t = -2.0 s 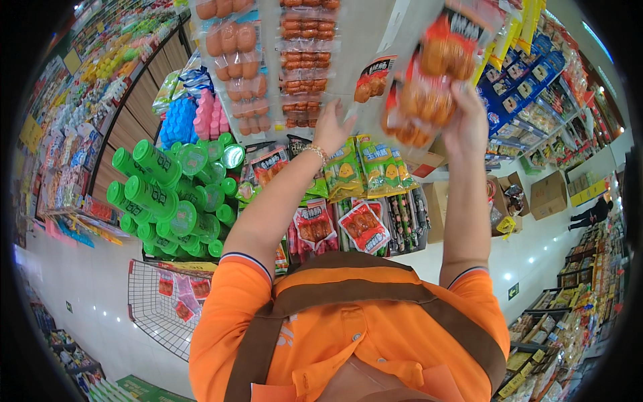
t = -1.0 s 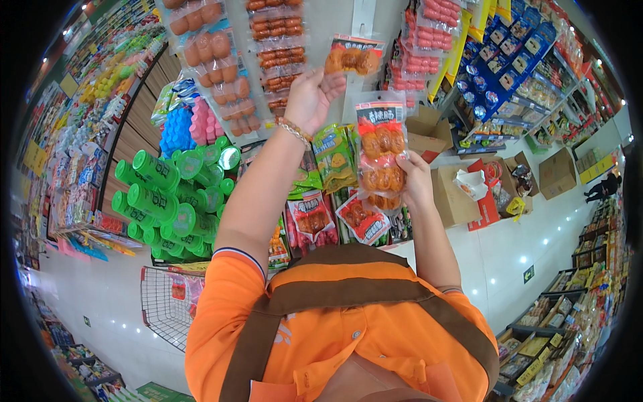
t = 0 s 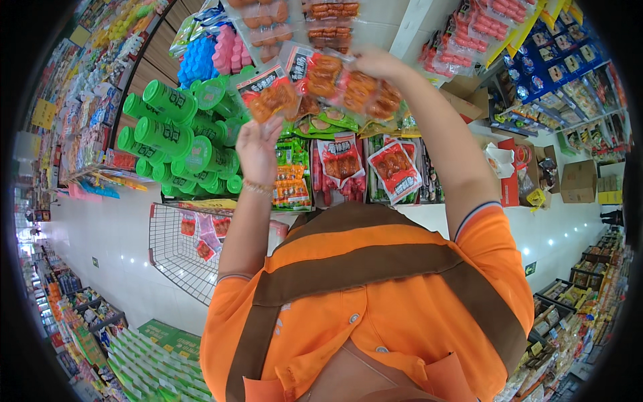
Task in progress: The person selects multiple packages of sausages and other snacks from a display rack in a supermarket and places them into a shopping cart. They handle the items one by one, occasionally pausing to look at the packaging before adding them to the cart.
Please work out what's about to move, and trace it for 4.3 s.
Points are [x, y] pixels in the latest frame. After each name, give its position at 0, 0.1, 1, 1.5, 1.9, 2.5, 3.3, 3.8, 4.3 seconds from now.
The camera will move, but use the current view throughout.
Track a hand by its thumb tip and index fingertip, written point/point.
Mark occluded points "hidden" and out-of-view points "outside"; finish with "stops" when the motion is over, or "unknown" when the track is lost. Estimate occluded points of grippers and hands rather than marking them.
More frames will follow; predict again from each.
single clear orange sausage pack: [268, 96] [287, 99] [291, 110] [291, 110] [291, 110] hidden hidden hidden hidden
red sausage packet with pink back: hidden hidden hidden hidden hidden hidden [227, 234] [227, 245] [233, 247]
left hand: [254, 120]/[263, 120] [276, 115]/[283, 115] [325, 121]/[333, 128] [292, 219]/[305, 220] [231, 314]/[241, 307] [227, 361]/[234, 358] [175, 320]/[181, 320] [183, 240]/[182, 236] [203, 223]/[190, 213]
right hand: [349, 70]/[349, 65] [341, 67]/[343, 59] [393, 181]/[410, 158] [348, 182]/[343, 169] [269, 254]/[256, 246] [216, 322]/[206, 316] [223, 251]/[238, 235] [222, 257]/[231, 251] [233, 261]/[236, 259]

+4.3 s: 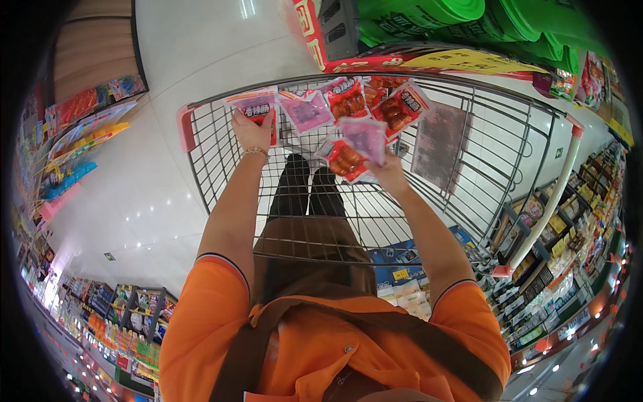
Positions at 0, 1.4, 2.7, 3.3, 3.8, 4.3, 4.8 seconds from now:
bunch of red and pink sausage packets: [337, 116] [345, 116] [347, 117] [349, 122] [359, 151] [438, 289] [566, 322]
red sausage packet with pink back: [363, 139] [371, 140] [356, 131] [364, 121] [363, 154] [430, 261] [555, 304]
left hand: [272, 115]/[237, 109] [319, 119]/[309, 86] [326, 131]/[311, 100] [334, 133]/[328, 101] [328, 170]/[324, 122] [366, 274]/[369, 205] [544, 329]/[580, 300]
right hand: [365, 162]/[367, 157] [374, 148]/[394, 138] [366, 141]/[384, 118] [372, 129]/[378, 111] [375, 165]/[382, 133] [439, 273]/[470, 220] [550, 313]/[568, 289]

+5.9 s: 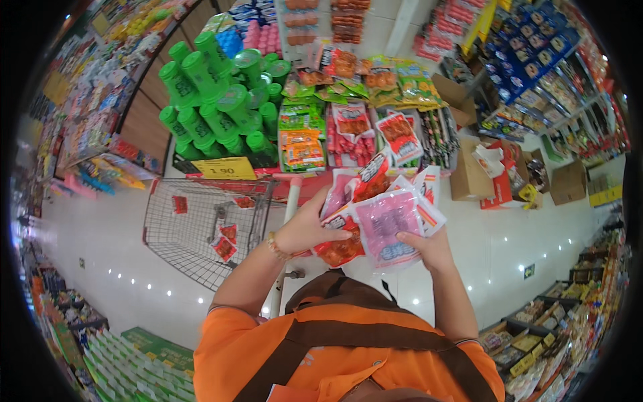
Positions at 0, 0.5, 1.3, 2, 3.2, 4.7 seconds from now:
bunch of red and pink sausage packets: [374, 211] [410, 127] [396, 124] [389, 117] [393, 107] [393, 107]
red sausage packet with pink back: [390, 228] [426, 137] [405, 136] [397, 134] [423, 95] [400, 48]
left hand: [350, 239]/[346, 185] [398, 146]/[381, 99] [387, 132]/[383, 94] [355, 137]/[342, 119] [398, 96]/[406, 78] [403, 19]/[398, 30]
right hand: [401, 237]/[410, 209] [434, 143]/[436, 119] [412, 140]/[418, 125] [408, 145]/[428, 128] [434, 78]/[433, 81] [409, 33]/[404, 33]

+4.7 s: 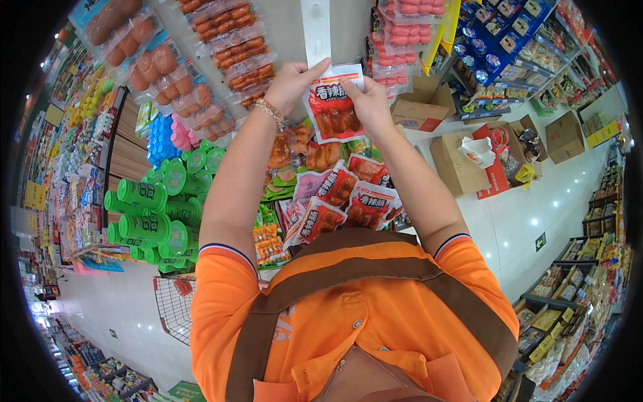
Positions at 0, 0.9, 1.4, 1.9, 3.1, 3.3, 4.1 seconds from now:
red sausage packet with pink back: [336, 105] [350, 119] [348, 119] [345, 119] [347, 122] [348, 123] [349, 148]
left hand: [328, 61]/[328, 75] [322, 81]/[337, 81] [332, 102]/[336, 89] [332, 104]/[337, 91] [331, 98]/[340, 94] [333, 99]/[341, 95] [319, 80]/[341, 90]
right hand: [342, 79]/[336, 79] [356, 92]/[352, 93] [348, 91]/[349, 94] [346, 90]/[349, 92] [350, 93]/[350, 91] [352, 97]/[352, 93] [349, 123]/[347, 119]

